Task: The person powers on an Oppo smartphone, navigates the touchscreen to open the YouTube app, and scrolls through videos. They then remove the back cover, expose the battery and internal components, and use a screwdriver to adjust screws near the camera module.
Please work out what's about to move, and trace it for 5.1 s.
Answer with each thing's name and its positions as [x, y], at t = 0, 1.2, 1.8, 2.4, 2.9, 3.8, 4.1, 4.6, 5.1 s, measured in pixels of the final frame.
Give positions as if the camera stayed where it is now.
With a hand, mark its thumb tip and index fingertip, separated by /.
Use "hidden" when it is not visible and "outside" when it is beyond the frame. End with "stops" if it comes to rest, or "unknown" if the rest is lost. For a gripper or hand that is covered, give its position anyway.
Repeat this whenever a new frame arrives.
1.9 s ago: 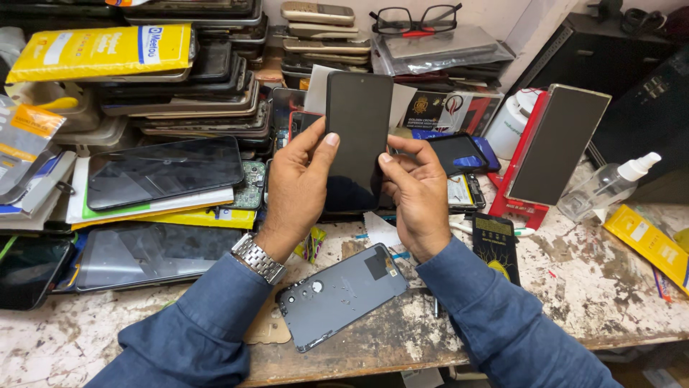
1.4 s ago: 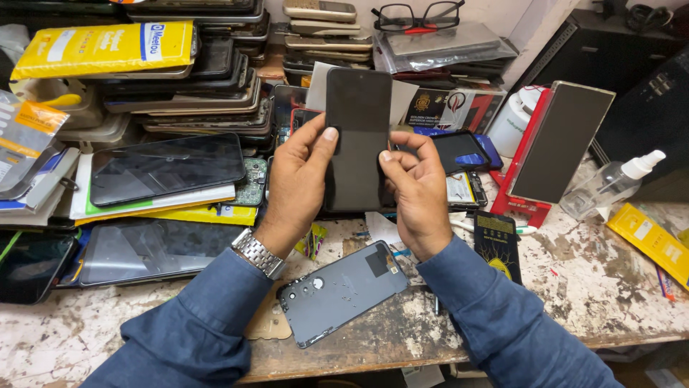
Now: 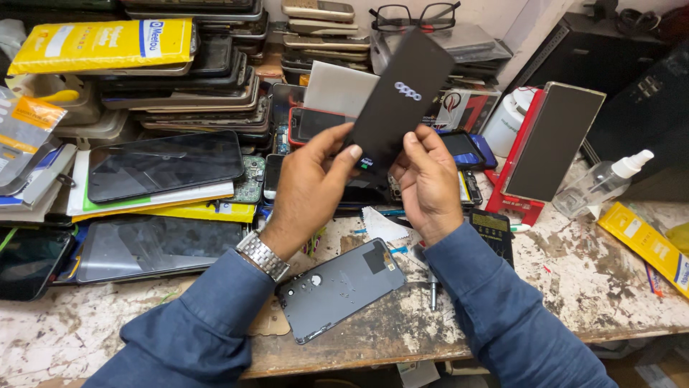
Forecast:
black Oppo smartphone: [398, 106] [386, 103] [365, 94] [304, 105] [282, 111] [279, 112] stops
left hand: [357, 148]/[358, 124] [342, 149]/[350, 129] [328, 142]/[334, 121] [271, 106]/[348, 105] [248, 112]/[330, 93] [245, 115]/[326, 97] [242, 115]/[323, 97] stops
right hand: [413, 135]/[404, 125] [404, 136]/[396, 126] [364, 167]/[365, 152] [326, 213]/[327, 176] [324, 209]/[313, 178] [327, 204]/[319, 165] [325, 201]/[313, 160] [324, 211]/[306, 181] [315, 220]/[301, 182]

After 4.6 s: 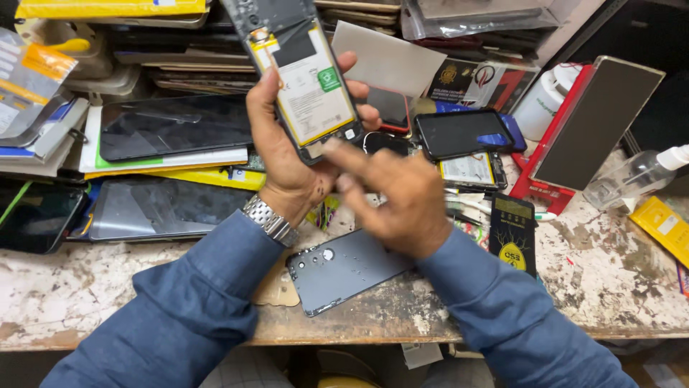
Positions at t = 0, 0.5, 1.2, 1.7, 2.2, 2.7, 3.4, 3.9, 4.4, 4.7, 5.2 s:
black Oppo smartphone: [300, 68] [299, 67] [309, 75] [327, 60] [348, 50] [344, 55] [349, 63] [355, 67] stops
left hand: [261, 69]/[347, 56] [259, 67]/[348, 52] [274, 69]/[356, 61] [359, 85]/[330, 78] [367, 114]/[325, 56] [330, 77]/[329, 64] [317, 66]/[332, 61] [322, 68]/[339, 63] [325, 67]/[340, 62] [326, 69]/[340, 66] [327, 70]/[340, 68]
right hand: [344, 179]/[329, 145] [334, 188]/[323, 146] [331, 181]/[329, 145] [369, 146]/[370, 133] [391, 133]/[384, 131] [382, 138]/[375, 139] [374, 145]/[370, 129] [373, 144]/[369, 125] [373, 145]/[371, 128] stops

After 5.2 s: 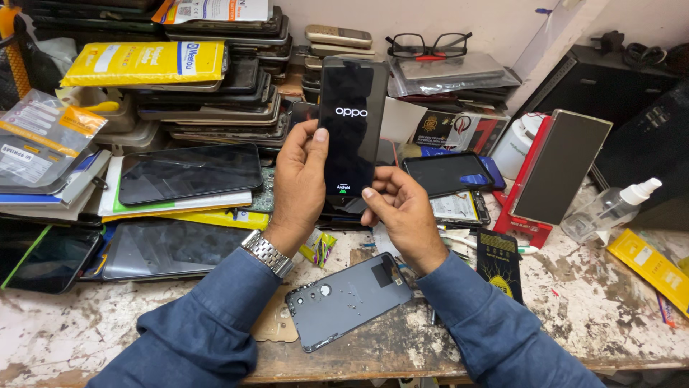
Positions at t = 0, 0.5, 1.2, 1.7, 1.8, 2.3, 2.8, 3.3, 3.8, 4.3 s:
left hand: [323, 131]/[334, 128] [323, 131]/[335, 128] [321, 131]/[334, 129] [323, 133]/[335, 129] [323, 133]/[336, 130] [318, 133]/[330, 129] [374, 176]/[308, 108] [343, 150]/[324, 121] [297, 128]/[326, 126] [300, 124]/[332, 125]

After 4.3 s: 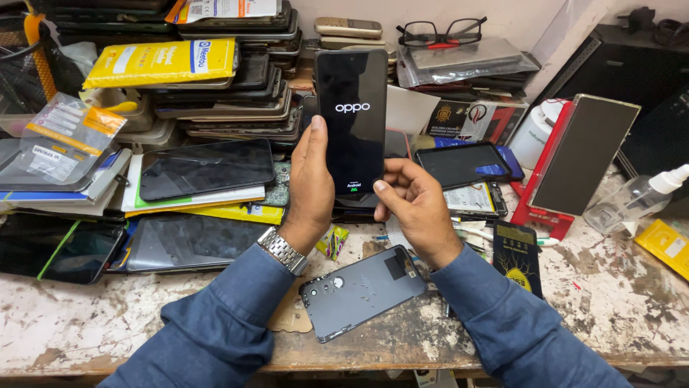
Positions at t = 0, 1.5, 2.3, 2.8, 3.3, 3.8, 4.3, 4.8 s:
black Oppo smartphone: [353, 124] [354, 126] [353, 125] [356, 149] [356, 160] [356, 149] [353, 124] [353, 125]
left hand: [314, 121]/[347, 121] [316, 123]/[348, 123] [315, 123]/[349, 121] [322, 139]/[331, 133] unknown

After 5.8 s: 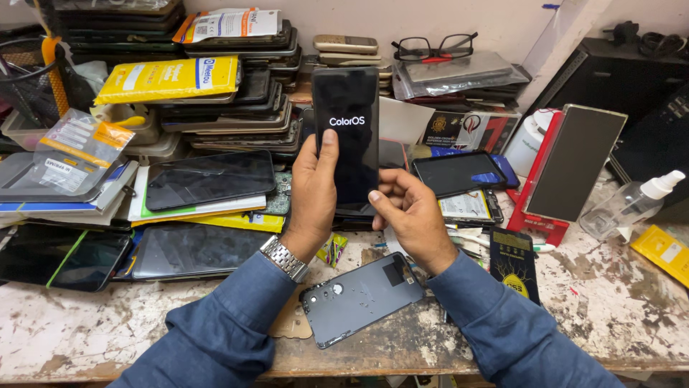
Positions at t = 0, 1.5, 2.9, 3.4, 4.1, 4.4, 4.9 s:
black Oppo smartphone: [348, 135] [311, 144] [325, 138] [344, 123] [354, 126] stops
left hand: [330, 134]/[349, 143] [293, 133]/[332, 113] [314, 132]/[313, 112] [319, 134]/[318, 109] [331, 138]/[326, 111] stops
right hand: [373, 195]/[372, 180] [362, 223]/[371, 181] [353, 213]/[360, 195] [388, 181]/[386, 184] [385, 182]/[382, 183] stops

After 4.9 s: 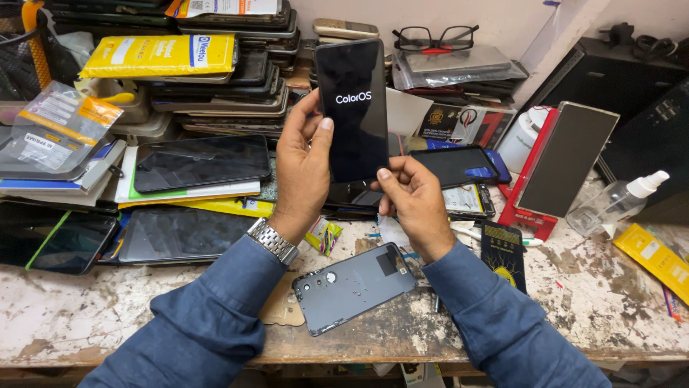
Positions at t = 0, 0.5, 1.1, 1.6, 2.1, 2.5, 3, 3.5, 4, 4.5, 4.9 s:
left hand: [329, 121]/[326, 90] [326, 120]/[319, 89] [330, 118]/[327, 88] [333, 120]/[327, 86] [336, 126]/[320, 87] [342, 126]/[325, 84] stops
right hand: [382, 172]/[379, 171] [379, 172]/[379, 167] [382, 172]/[380, 169] [382, 173]/[381, 170] [377, 175]/[377, 171] [371, 178]/[373, 177] stops

